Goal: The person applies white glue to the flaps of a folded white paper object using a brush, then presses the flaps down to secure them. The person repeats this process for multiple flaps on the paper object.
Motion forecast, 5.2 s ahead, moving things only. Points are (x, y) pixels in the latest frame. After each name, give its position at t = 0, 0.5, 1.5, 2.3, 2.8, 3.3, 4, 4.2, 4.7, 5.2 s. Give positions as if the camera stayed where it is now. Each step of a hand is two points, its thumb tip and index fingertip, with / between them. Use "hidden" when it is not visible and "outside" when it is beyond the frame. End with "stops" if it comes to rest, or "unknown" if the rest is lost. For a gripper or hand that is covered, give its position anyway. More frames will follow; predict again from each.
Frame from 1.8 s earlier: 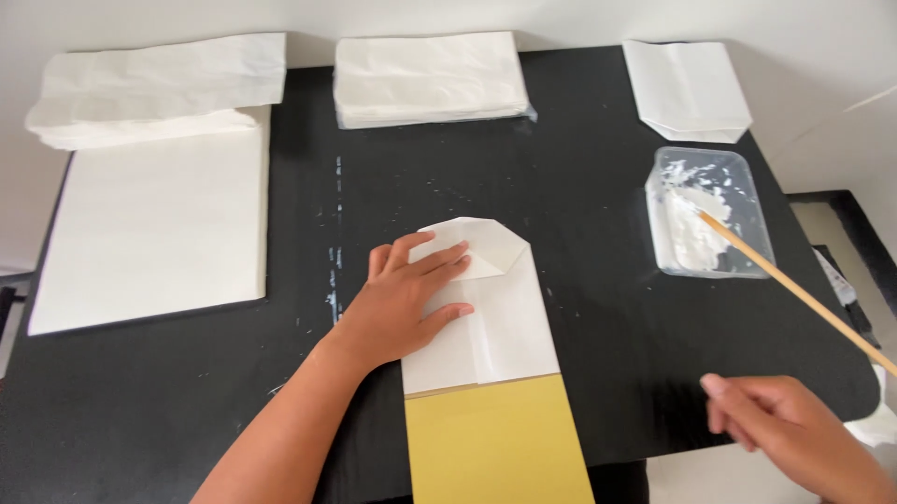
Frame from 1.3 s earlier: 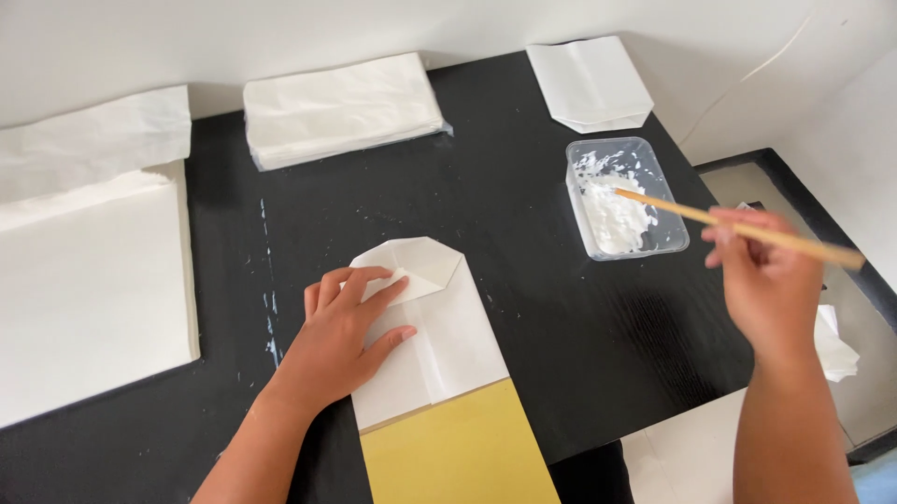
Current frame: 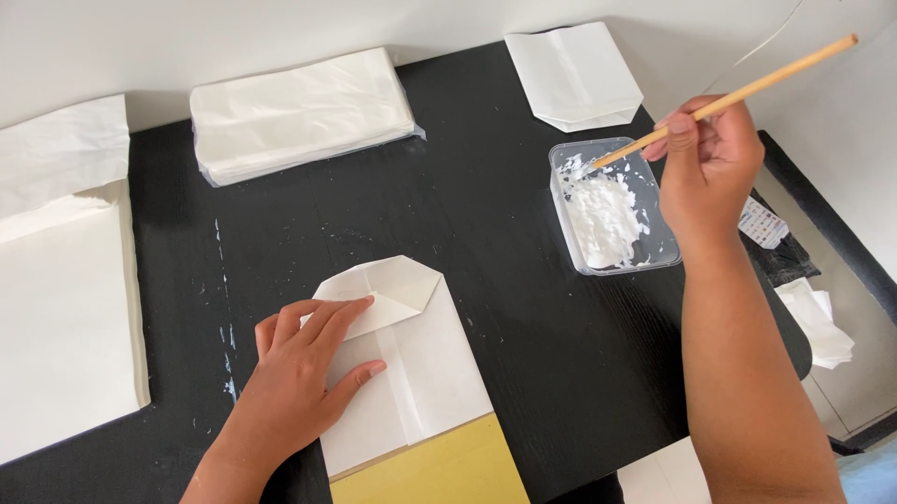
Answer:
wooden glue brush: (715, 106) (715, 109) (723, 116) (696, 130) (715, 110) (713, 110) (721, 110) (728, 110) (716, 107) (718, 105)
clear plastic tub of white glue: (614, 206) (614, 206) (603, 209) (609, 206) (600, 210) (600, 210) (605, 217) (605, 217) (595, 209) (592, 207)
left hand: (377, 363)/(369, 303) (377, 366)/(369, 308) (374, 366)/(370, 314) (374, 370)/(362, 316) (375, 367)/(367, 308) (444, 388)/(442, 337) (567, 326)/(585, 272) (574, 324)/(583, 271) (561, 267)/(543, 219) (565, 270)/(541, 227)
right hand: (679, 106)/(676, 121) (681, 109)/(672, 123) (752, 91)/(722, 119) (764, 98)/(727, 118) (695, 103)/(688, 119) (698, 101)/(690, 118) (695, 106)/(690, 122) (696, 108)/(690, 123) (685, 106)/(682, 115) (693, 101)/(687, 112)

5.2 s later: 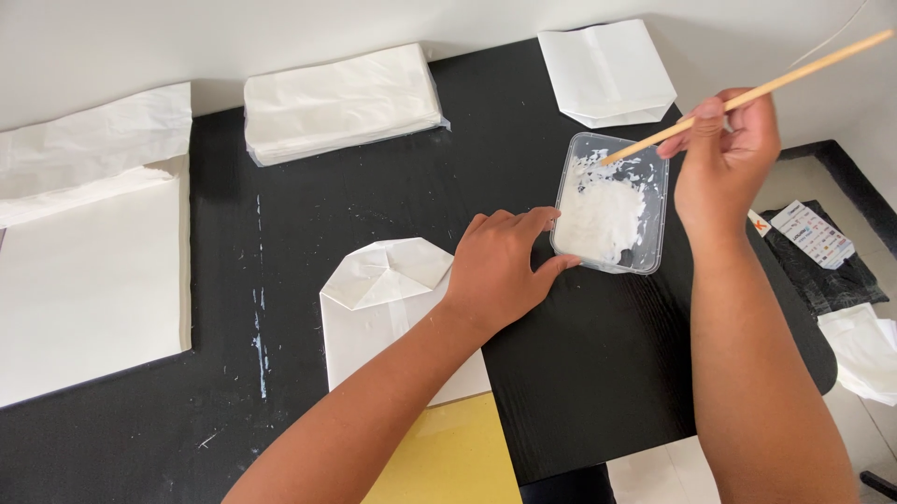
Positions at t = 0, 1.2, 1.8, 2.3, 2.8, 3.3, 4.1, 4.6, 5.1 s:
wooden glue brush: (739, 101) (725, 108) (734, 105) (723, 113) (695, 129) (684, 130) (717, 115) (740, 105) (744, 120)
right hand: (713, 96)/(709, 108) (728, 89)/(713, 115) (735, 85)/(721, 116) (727, 85)/(717, 125) (712, 92)/(701, 129) (691, 98)/(681, 129) (718, 90)/(711, 124) (724, 112)/(692, 90) (734, 123)/(704, 96)

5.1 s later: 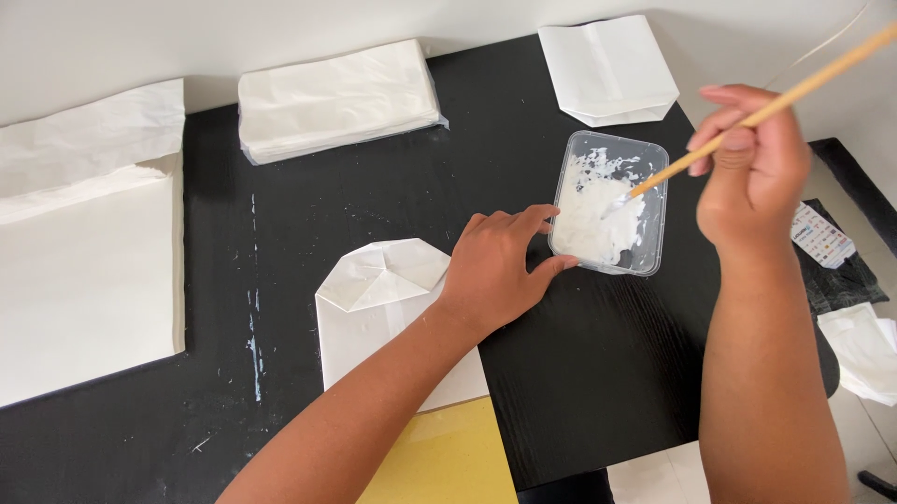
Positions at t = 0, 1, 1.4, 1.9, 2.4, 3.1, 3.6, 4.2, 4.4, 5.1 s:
wooden glue brush: (750, 122) (763, 124) (769, 131) (756, 138) (758, 125) (786, 139) (773, 137) (711, 111) (613, 107) (450, 186)
left hand: (570, 260)/(553, 214) (568, 269)/(540, 216) (416, 311)/(396, 259) (388, 308)/(373, 268) (389, 305)/(382, 268) (391, 309)/(386, 275) (396, 309)/(389, 274) (382, 292)/(368, 252) (399, 307)/(377, 256) (432, 337)/(390, 257)
right hand: (740, 125)/(709, 97) (785, 98)/(751, 115) (855, 92)/(810, 115) (816, 94)/(778, 139) (752, 108)/(762, 121) (743, 125)/(748, 134) (738, 125)/(741, 136) (747, 128)/(747, 140) (673, 111)/(661, 104) (465, 168)/(475, 163)

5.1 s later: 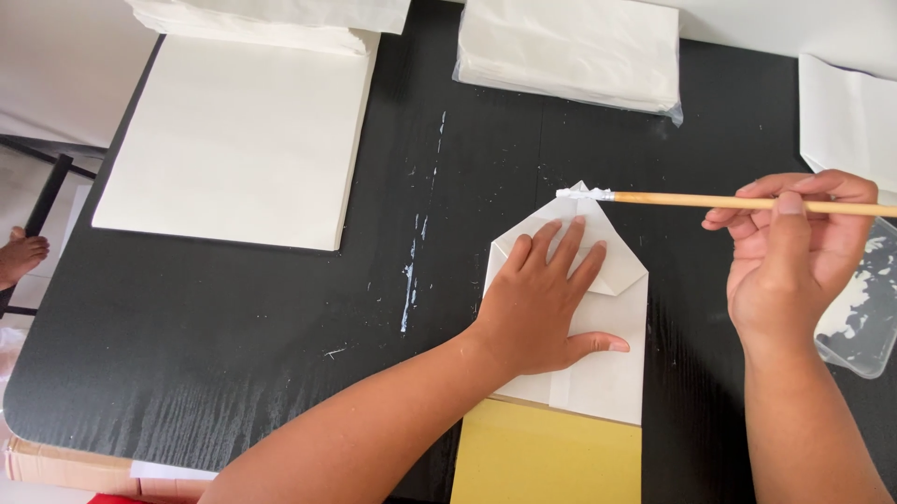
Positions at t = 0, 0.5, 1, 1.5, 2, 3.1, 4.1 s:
wooden glue brush: (743, 203) (717, 208) (721, 204) (725, 207) (734, 205) (748, 192) (767, 183)
right hand: (784, 193)/(801, 192) (726, 196)/(745, 195) (727, 192)/(748, 191) (737, 192)/(758, 194) (738, 190)/(758, 192) (753, 169)/(768, 183) (768, 159)/(782, 177)

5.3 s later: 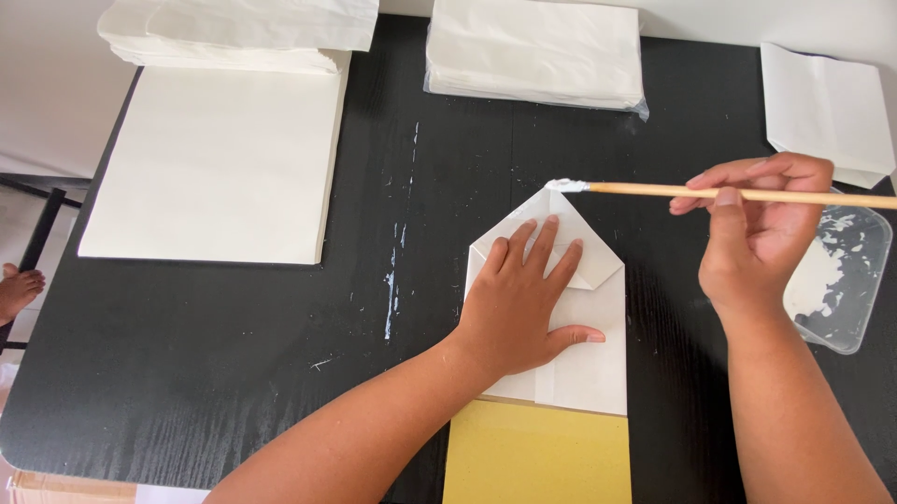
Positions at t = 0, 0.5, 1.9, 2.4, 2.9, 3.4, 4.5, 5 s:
right hand: (725, 181)/(758, 176) (698, 190)/(728, 183) (730, 160)/(754, 170) (737, 168)/(765, 171) (729, 175)/(760, 177) (712, 182)/(741, 180) (731, 169)/(753, 167) (723, 180)/(751, 177)

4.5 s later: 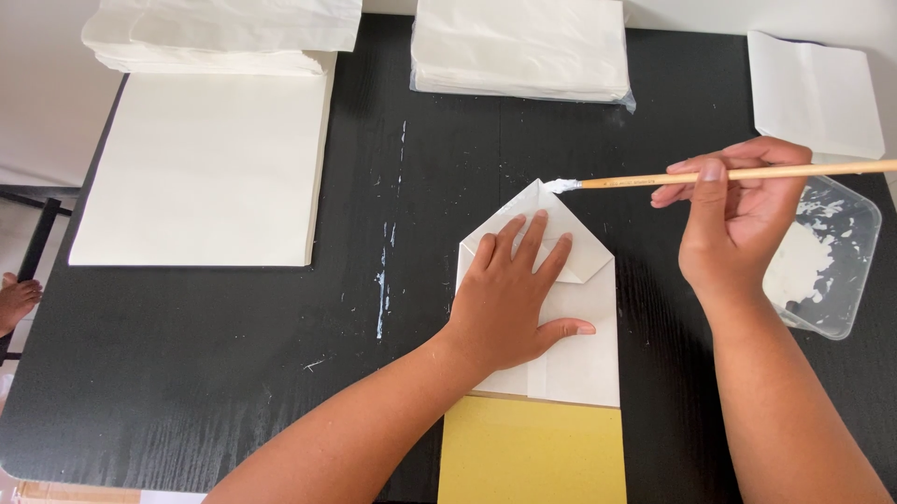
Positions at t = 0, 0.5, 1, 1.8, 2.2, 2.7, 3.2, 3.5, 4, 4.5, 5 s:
wooden glue brush: (725, 175) (726, 189) (744, 193) (759, 198) (750, 179) (737, 261) (682, 311) (688, 317) (701, 318) (724, 326) (720, 235)
right hand: (713, 158)/(735, 155) (706, 169)/(733, 165) (727, 169)/(754, 168) (752, 171)/(776, 168) (757, 151)/(782, 152) (717, 264)/(725, 252) (648, 316)/(681, 316) (653, 320)/(680, 320) (666, 319)/(694, 323) (680, 317)/(709, 326) (678, 217)/(709, 225)

